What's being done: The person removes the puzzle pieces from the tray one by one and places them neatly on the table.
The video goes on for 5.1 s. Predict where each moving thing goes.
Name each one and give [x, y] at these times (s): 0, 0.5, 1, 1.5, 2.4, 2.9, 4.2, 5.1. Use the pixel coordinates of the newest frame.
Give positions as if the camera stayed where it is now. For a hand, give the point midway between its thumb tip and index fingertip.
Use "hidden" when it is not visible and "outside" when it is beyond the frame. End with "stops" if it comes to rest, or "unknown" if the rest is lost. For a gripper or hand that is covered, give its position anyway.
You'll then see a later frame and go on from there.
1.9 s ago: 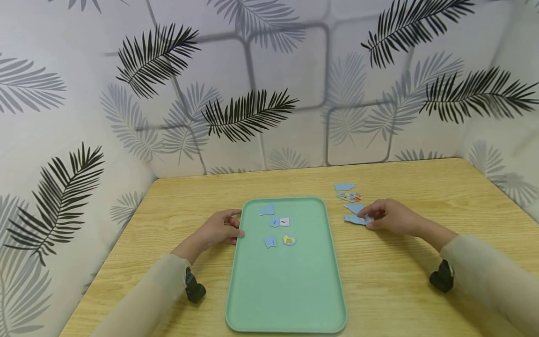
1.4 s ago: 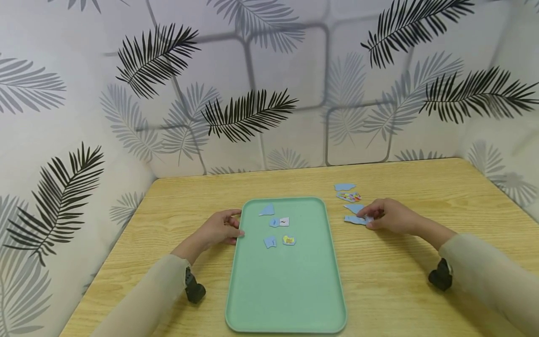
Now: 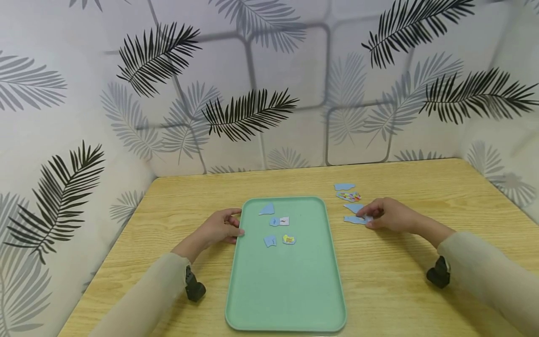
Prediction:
small yellow and white puzzle piece: [289, 240] [289, 240] [289, 240] [289, 240] [289, 240] [290, 239] [292, 243] [319, 233]
right hand: [354, 216] [349, 213] [328, 217] [308, 222] [289, 235] [287, 235] [289, 237] [313, 228]

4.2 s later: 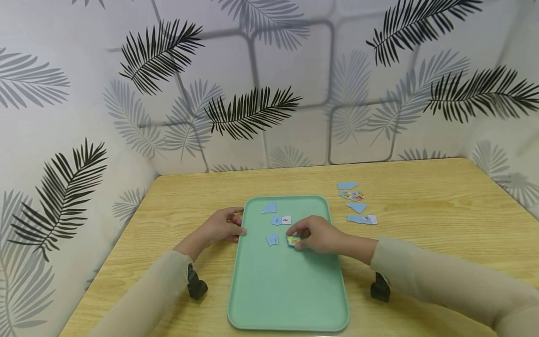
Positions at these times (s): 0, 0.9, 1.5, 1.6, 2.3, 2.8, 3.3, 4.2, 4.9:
small yellow and white puzzle piece: [294, 242] [321, 232] [343, 233] [348, 233] [363, 229] [363, 231] [363, 231] [363, 232] hidden
right hand: [291, 236] [316, 227] [337, 227] [340, 227] [356, 225] [356, 226] [355, 226] [355, 226] [332, 217]

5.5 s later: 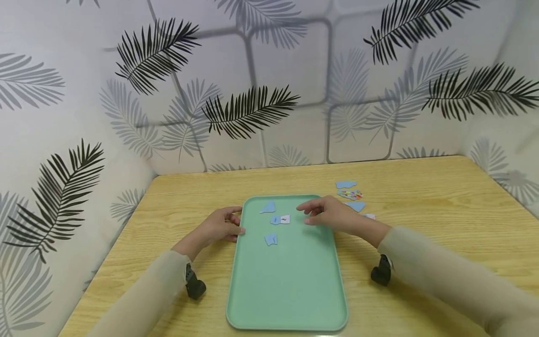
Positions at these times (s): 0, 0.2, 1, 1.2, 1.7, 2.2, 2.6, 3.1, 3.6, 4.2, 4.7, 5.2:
blue and white puzzle piece with dark marks: [280, 220] [280, 220] [281, 220] [281, 220] [281, 220] [282, 219] [288, 217] [309, 218] [337, 223] [354, 235] [363, 241] [364, 242]
right hand: [301, 212] [294, 212] [281, 216] [281, 216] [280, 216] [281, 215] [287, 213] [308, 214] [332, 220] [350, 229] [357, 235] [358, 236]

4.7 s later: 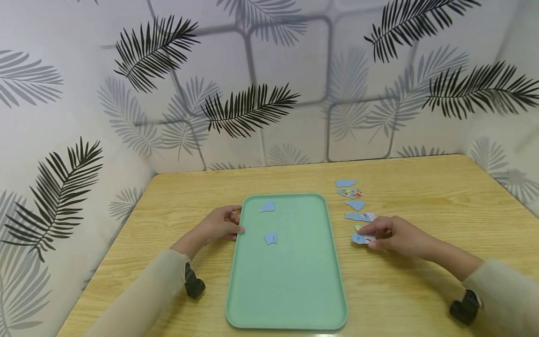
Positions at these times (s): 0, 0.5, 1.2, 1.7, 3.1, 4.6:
right hand: [357, 233] [358, 235] [358, 236] [357, 236] [353, 226] [283, 202]

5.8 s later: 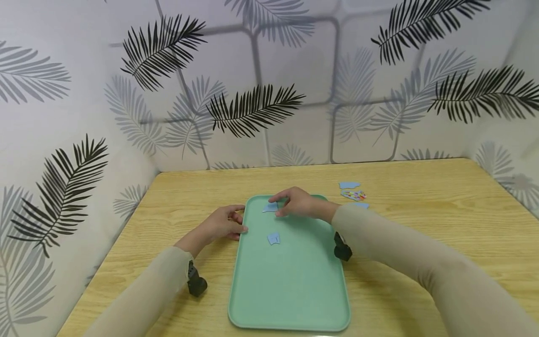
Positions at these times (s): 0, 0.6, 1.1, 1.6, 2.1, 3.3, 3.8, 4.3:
plain blue pointed puzzle piece: [272, 208] [270, 207] [269, 208] [269, 207] [269, 207] [271, 204] [289, 209] [317, 214]
right hand: [274, 206] [272, 206] [269, 205] [269, 205] [268, 205] [271, 202] [288, 207] [314, 212]

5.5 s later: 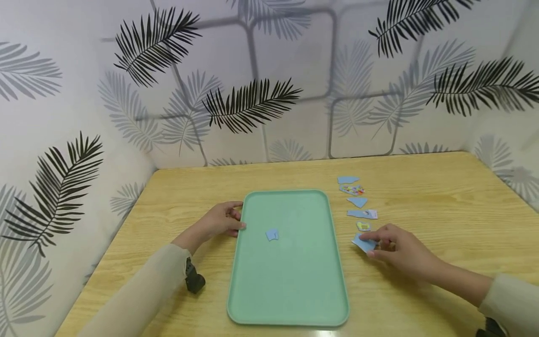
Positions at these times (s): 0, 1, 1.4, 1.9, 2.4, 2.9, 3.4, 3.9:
right hand: [357, 238] [362, 247] [361, 247] [361, 247] [360, 242] [343, 223] [308, 220] [283, 228]

